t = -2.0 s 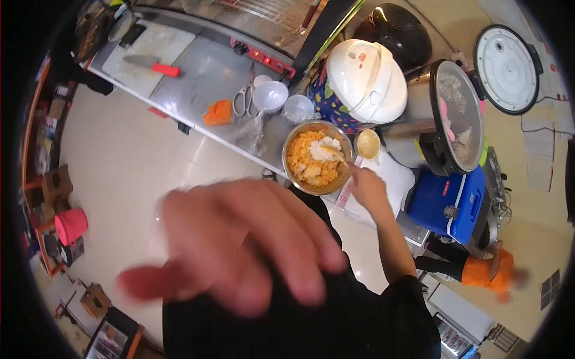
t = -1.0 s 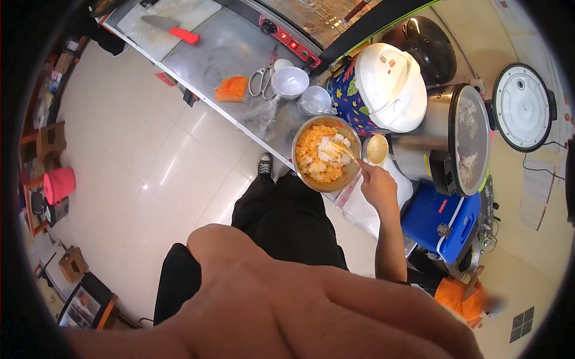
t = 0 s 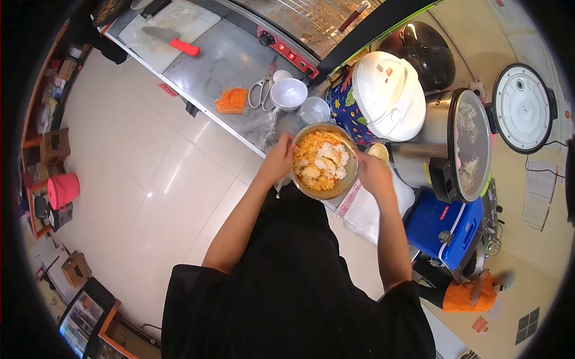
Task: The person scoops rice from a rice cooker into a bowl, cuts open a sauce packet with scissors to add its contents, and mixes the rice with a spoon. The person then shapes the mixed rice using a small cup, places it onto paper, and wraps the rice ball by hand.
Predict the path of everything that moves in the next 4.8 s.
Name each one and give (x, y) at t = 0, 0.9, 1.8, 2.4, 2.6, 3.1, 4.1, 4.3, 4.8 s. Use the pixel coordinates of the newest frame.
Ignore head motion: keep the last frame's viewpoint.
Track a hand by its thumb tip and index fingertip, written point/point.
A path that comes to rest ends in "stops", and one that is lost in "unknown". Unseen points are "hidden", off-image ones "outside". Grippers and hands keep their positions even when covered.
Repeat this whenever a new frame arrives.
steel mixing bowl of orange rice: (323, 161) (319, 155) (313, 152) stops
cream plastic rice paddle: (347, 146) (346, 150) (322, 167) (323, 169) (321, 157) (319, 159) (321, 159) (317, 172) (318, 161)
left hand: (294, 145)/(292, 140) (292, 132)/(291, 129) (283, 134)/(285, 125) (299, 122)/(306, 113) (300, 121)/(308, 112) (303, 117)/(308, 112) (286, 120)/(289, 116) (284, 127)/(285, 123) (286, 122)/(287, 118)
right hand: (356, 164)/(347, 153) (360, 178)/(351, 161) (342, 184)/(334, 172) (339, 184)/(327, 169) (343, 179)/(331, 163) (339, 178)/(328, 164) (340, 177)/(329, 166) (338, 183)/(326, 173) (341, 173)/(332, 165)

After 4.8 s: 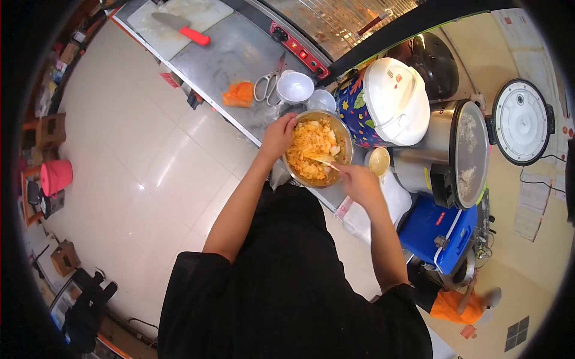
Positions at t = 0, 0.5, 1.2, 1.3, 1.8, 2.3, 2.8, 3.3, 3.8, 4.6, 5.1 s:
cream plastic rice paddle: (324, 161) (317, 153) (340, 158) (350, 144) (332, 169) (326, 170) (322, 163) (326, 150) (330, 177) (316, 161) (319, 166)
left hand: (294, 119)/(295, 115) (304, 112)/(306, 110) (300, 112)/(303, 110) (293, 120)/(298, 116) (298, 115)/(304, 113) (301, 114)/(306, 113) (300, 115)/(305, 113) (293, 121)/(297, 115) (302, 113)/(306, 111) (294, 117)/(298, 114) (295, 114)/(297, 109)
right hand: (347, 174)/(337, 165) (340, 169)/(329, 159) (357, 176)/(350, 166) (361, 165)/(354, 154) (347, 181)/(335, 170) (340, 183)/(338, 176) (337, 178)/(338, 175) (339, 164)/(336, 156) (345, 185)/(342, 179) (328, 172)/(324, 165) (338, 178)/(333, 171)

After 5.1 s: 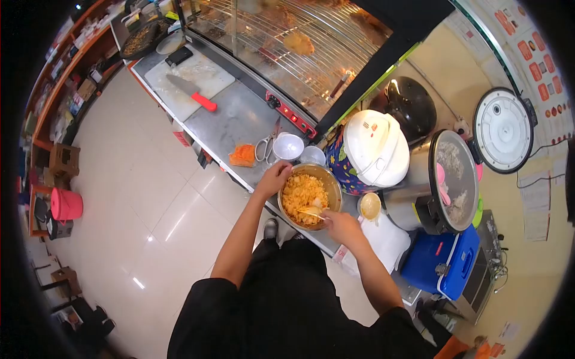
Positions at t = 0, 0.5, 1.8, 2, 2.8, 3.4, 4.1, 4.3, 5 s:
cream plastic rice paddle: (312, 213) (298, 203) (324, 199) (318, 196) (328, 190) (323, 184) (300, 196) (315, 211) (338, 205)
left hand: (289, 170)/(291, 166) (293, 168)/(297, 165) (300, 168)/(303, 166) (299, 168)/(303, 165) (298, 168)/(301, 166) (292, 168)/(295, 168) (291, 167)/(294, 166) (291, 167)/(293, 165) (284, 171)/(286, 163)
right hand: (329, 222)/(325, 216) (319, 213)/(314, 208) (336, 215)/(333, 209) (331, 208)/(329, 204) (344, 203)/(343, 200) (342, 202)/(340, 198) (321, 211)/(318, 207) (333, 226)/(329, 222) (328, 225)/(327, 218)

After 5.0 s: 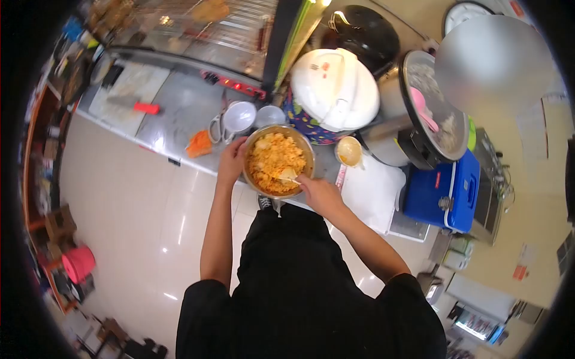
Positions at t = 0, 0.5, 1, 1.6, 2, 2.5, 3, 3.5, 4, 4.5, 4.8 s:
cream plastic rice paddle: (289, 177) (389, 156) (389, 156) (290, 172) (290, 157) (280, 167) (285, 155) (251, 148) (279, 136) (282, 167) (291, 160)
small sauce-stained cup: (349, 151) (349, 151) (367, 164) (226, 205) (251, 214) (249, 211) (241, 170) (254, 161) (242, 185) (237, 182) (243, 166)
left hand: (241, 145)/(241, 136) (352, 151)/(348, 143) (347, 149)/(346, 153) (209, 192)/(223, 179) (237, 192)/(246, 176) (232, 190)/(246, 179) (216, 161)/(234, 153) (232, 150)/(257, 143) (218, 171)/(239, 166) (213, 173)/(232, 164) (218, 163)/(236, 152)
right hand: (304, 188)/(302, 180) (366, 188)/(363, 181) (388, 168)/(376, 160) (315, 193)/(310, 179) (319, 168)/(315, 162) (304, 169)/(297, 166) (324, 166)/(316, 163) (309, 166)/(296, 154) (317, 155)/(308, 143) (304, 169)/(295, 163) (323, 166)/(315, 164)

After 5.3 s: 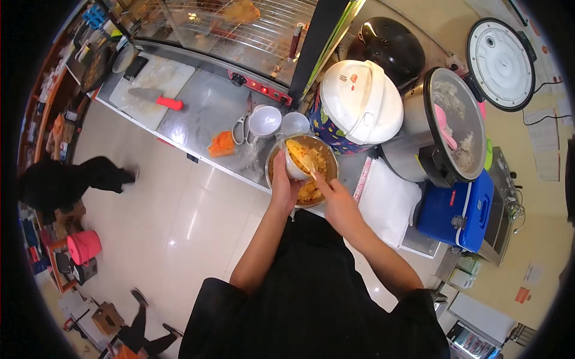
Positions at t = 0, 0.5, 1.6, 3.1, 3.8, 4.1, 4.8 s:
cream plastic rice paddle: (303, 159) (299, 171) (314, 179) (322, 159) (311, 181) (326, 164) (301, 163)
small sauce-stained cup: (297, 161) (288, 166) (267, 162) (291, 158) (287, 152) (290, 160) (278, 158)
orange rice ball: hidden hidden (268, 162) (291, 159) (290, 151) (288, 160) (276, 159)
left hand: (278, 154)/(294, 149) (266, 151)/(286, 144) (244, 153)/(260, 143) (273, 144)/(286, 140) (286, 151)/(273, 142) (263, 153)/(276, 145) (251, 148)/(266, 142)
right hand: (331, 198)/(318, 175) (323, 189)/(315, 191) (336, 185)/(331, 192) (342, 179)/(335, 186) (343, 201)/(339, 187) (346, 190)/(339, 191) (328, 182)/(324, 190)

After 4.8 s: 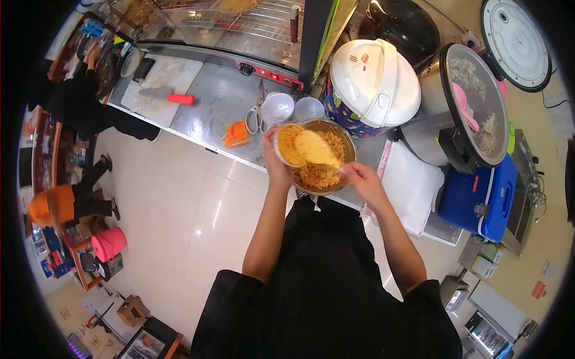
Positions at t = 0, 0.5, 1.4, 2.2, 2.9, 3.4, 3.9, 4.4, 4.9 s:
small sauce-stained cup: (291, 145) (329, 170) (409, 189) (417, 180) (373, 158) stops
orange rice ball: (291, 145) (333, 170) hidden (409, 190) stops
left hand: (263, 137)/(277, 130) (313, 154)/(338, 144) (391, 210)/(395, 196) (382, 229)/(390, 213) (388, 223)/(392, 217) (387, 209)/(389, 207) (393, 207)/(393, 204) (396, 205)/(400, 196) (396, 206)/(405, 192)
right hand: (344, 168)/(340, 176) (365, 176)/(362, 161) (408, 195)/(412, 184) (409, 194)/(419, 172) (405, 225)/(409, 212) (409, 230)/(414, 217) (417, 221)/(417, 212) (423, 216)/(424, 207) (414, 211)/(415, 204)

